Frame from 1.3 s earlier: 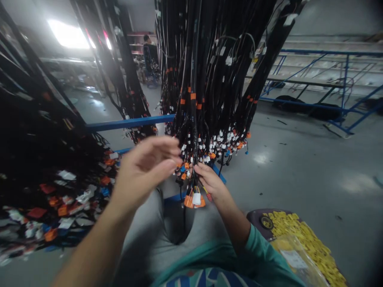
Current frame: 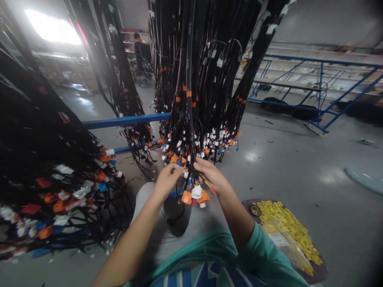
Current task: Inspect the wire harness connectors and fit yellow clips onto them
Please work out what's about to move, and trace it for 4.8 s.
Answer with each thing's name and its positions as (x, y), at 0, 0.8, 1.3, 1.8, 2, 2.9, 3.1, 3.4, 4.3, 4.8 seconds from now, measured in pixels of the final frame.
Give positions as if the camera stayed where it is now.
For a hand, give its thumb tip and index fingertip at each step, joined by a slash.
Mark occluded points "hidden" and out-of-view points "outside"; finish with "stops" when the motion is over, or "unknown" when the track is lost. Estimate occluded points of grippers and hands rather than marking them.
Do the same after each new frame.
black wire harness with coloured connectors: (193, 182) (189, 174) (189, 172) (188, 169) (189, 171) (201, 186) (201, 184) (199, 180) outside hidden
right hand: (192, 164)/(189, 163) (196, 169)/(194, 161) (198, 166)/(195, 159) (200, 164)/(197, 156) (200, 163)/(196, 156) unknown

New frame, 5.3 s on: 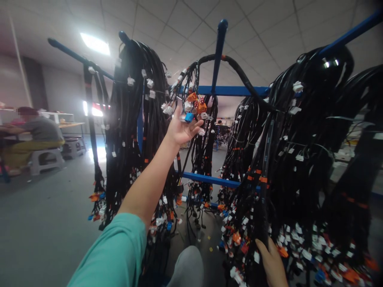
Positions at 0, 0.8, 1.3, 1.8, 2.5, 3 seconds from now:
black wire harness with coloured connectors: (193, 102) (194, 96) (204, 100) (207, 101) (199, 97) (191, 97)
left hand: (179, 106)/(201, 110) (173, 98)/(199, 101) (188, 103)/(204, 103) (195, 103)/(210, 104) (178, 100)/(208, 99) (174, 97)/(202, 99)

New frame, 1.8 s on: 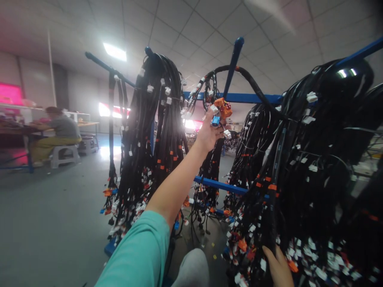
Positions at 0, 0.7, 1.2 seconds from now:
black wire harness with coloured connectors: (220, 108) (213, 104) (206, 104)
left hand: (210, 109)/(224, 111) (195, 107)/(222, 107) (191, 104)/(217, 106)

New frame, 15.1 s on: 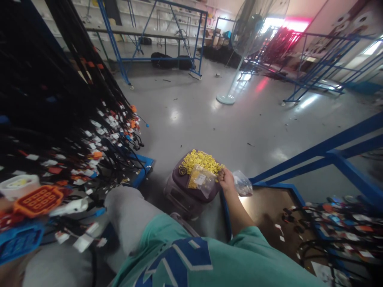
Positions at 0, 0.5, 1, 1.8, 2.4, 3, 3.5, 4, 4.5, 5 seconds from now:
black wire harness with coloured connectors: hidden hidden (21, 241) outside outside outside outside outside outside (24, 252)
small yellow clip: (220, 170) (169, 167) (96, 198) outside outside outside outside outside hidden hidden
small yellow clip: hidden hidden hidden hidden hidden (10, 237) (28, 243) (11, 246) (58, 205) (52, 211)
right hand: (221, 165)/(222, 171) (171, 167)/(171, 168) (94, 197)/(100, 187) unknown

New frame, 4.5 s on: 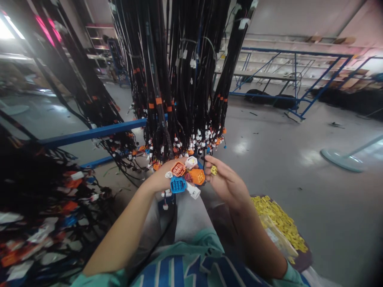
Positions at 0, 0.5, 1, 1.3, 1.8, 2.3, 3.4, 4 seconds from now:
black wire harness with coloured connectors: (184, 176) (187, 181) (192, 176) (191, 174) (194, 166) (192, 167) (191, 171) (193, 171)
small yellow clip: (214, 170) (215, 171) (219, 174) (207, 181) (201, 178) (197, 177) (193, 185) (196, 183)
left hand: (197, 184)/(200, 173) (194, 184)/(198, 177) (195, 181)/(195, 178) (194, 178)/(193, 177) (197, 168)/(198, 164) (196, 167)/(197, 161) (190, 168)/(192, 165) (189, 170)/(190, 164)
right hand: (215, 165)/(207, 159) (211, 176)/(208, 160) (214, 175)/(210, 170) (212, 184)/(201, 176) (196, 185)/(197, 183) (192, 185)/(193, 184) (192, 187)/(195, 180) (194, 181)/(198, 178)

